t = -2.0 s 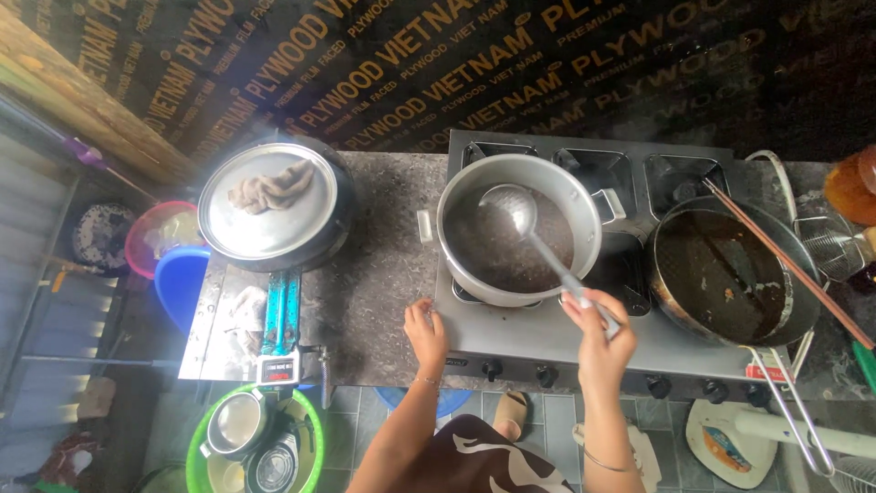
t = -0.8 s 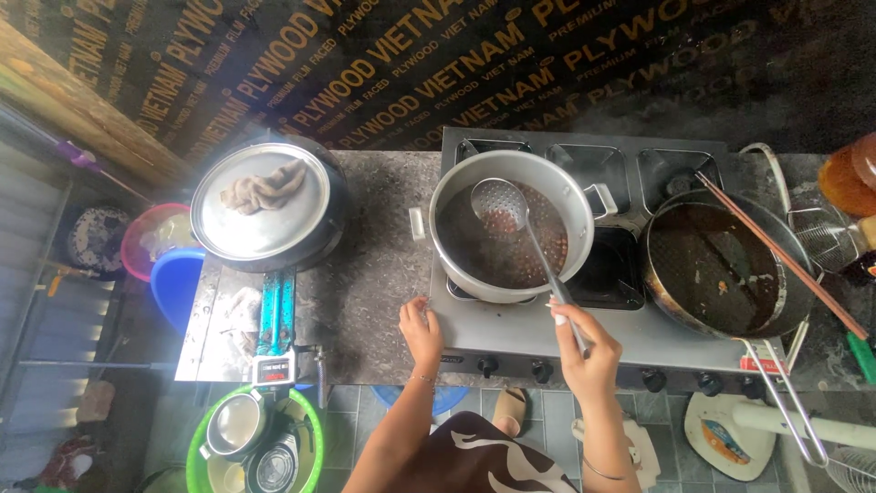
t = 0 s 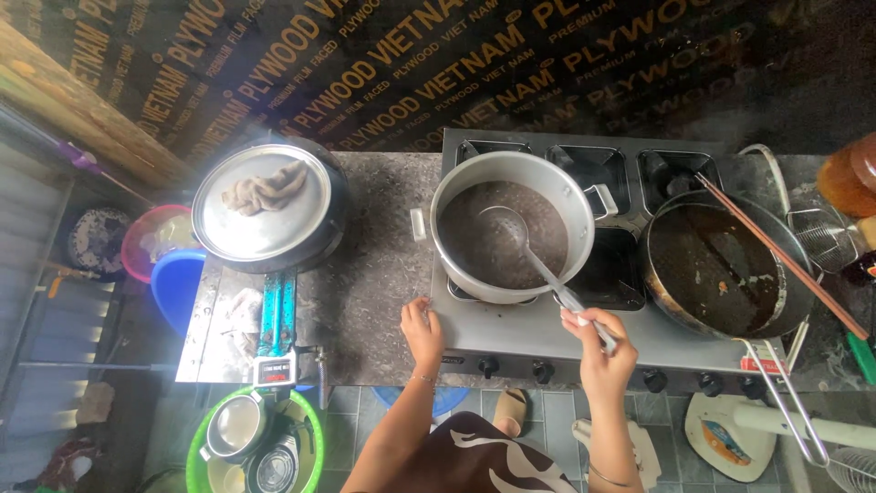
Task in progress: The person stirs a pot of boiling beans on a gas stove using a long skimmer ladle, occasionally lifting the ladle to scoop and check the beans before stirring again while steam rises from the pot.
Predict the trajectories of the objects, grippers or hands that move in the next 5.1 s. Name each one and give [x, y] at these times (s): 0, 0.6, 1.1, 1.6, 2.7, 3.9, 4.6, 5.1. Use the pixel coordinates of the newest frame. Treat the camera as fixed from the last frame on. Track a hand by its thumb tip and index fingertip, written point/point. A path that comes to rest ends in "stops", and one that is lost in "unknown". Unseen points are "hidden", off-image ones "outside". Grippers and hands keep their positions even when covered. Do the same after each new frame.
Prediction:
long metal skimmer ladle: [539, 264] [572, 245] [534, 263] [517, 264] [535, 278] [537, 241] [514, 237] [515, 270]
right hand: [585, 320]/[581, 316] [574, 320]/[573, 310] [567, 304]/[562, 298] [576, 307]/[568, 304] [545, 318]/[563, 308] [536, 261]/[549, 247] [521, 282]/[521, 266] [554, 302]/[549, 297]

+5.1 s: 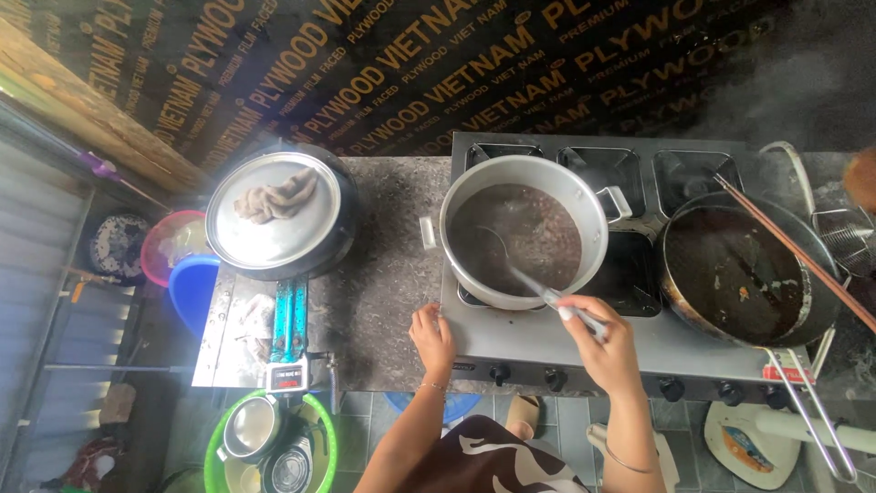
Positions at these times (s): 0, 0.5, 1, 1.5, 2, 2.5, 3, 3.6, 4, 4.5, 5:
long metal skimmer ladle: [526, 279] [545, 293] [553, 293] [548, 286] [542, 278] [546, 274] [548, 279] [559, 284] [551, 269] [547, 268] [589, 304]
left hand: [440, 318]/[436, 306] [440, 317]/[436, 306] [443, 316]/[439, 305] [442, 317]/[439, 305] [442, 316]/[440, 305] [443, 317]/[441, 306] [444, 320]/[441, 307] [445, 320]/[441, 306] [445, 318]/[441, 305] [431, 319]/[425, 312] [486, 372]/[494, 384]
right hand: [565, 313]/[561, 308] [634, 310]/[623, 309] [648, 340]/[643, 342] [605, 329]/[607, 324] [579, 319]/[584, 305] [562, 337]/[575, 323] [569, 350]/[584, 336] [587, 312]/[597, 300] [565, 282]/[575, 273] [592, 348]/[591, 334] [627, 418]/[638, 427]

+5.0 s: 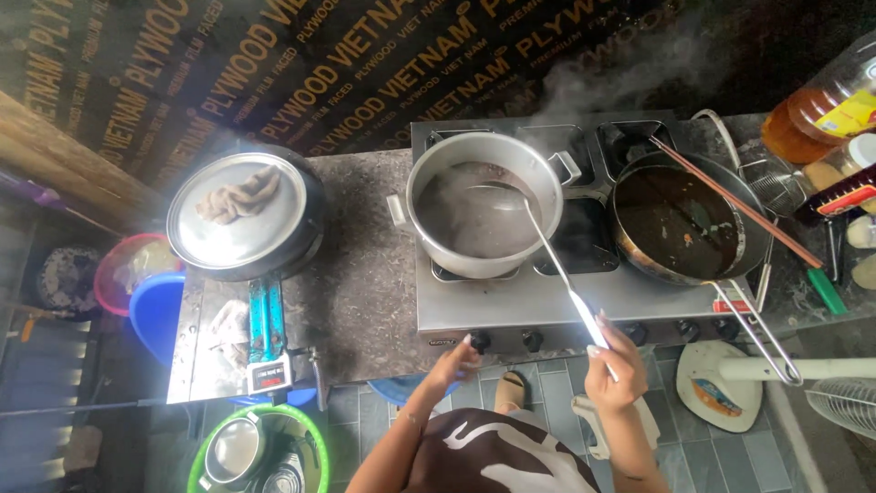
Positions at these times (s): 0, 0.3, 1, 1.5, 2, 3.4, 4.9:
long metal skimmer ladle: [546, 244] [550, 250] [570, 249] [567, 249] [577, 259] [541, 271] [574, 260]
left hand: [466, 344]/[475, 356] [479, 346]/[496, 357] [484, 350]/[471, 344] [439, 370]/[433, 368] [372, 372]/[373, 374] [453, 365]/[448, 357] [486, 332]/[486, 345]
right hand: [593, 340]/[602, 346] [602, 351]/[616, 357] [624, 353]/[638, 359] [630, 348]/[645, 355] [635, 363]/[653, 368] [572, 372]/[585, 384] [650, 341]/[671, 346]

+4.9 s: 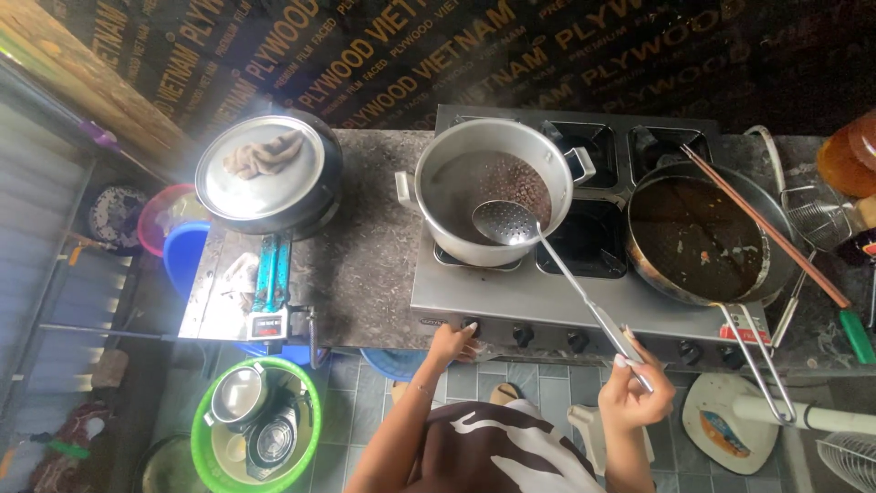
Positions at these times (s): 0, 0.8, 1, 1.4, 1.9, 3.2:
long metal skimmer ladle: [558, 262] [558, 264] [555, 261] [555, 258] [589, 233] [557, 253]
left hand: [475, 325]/[474, 338] [462, 324]/[476, 335] [463, 328]/[476, 328] [463, 328]/[475, 325] [450, 331]/[465, 335] [412, 337]/[418, 334]
right hand: [621, 354]/[642, 362] [617, 356]/[638, 365] [618, 354]/[639, 362] [617, 348]/[636, 358] [638, 346]/[658, 363] [597, 347]/[620, 368]

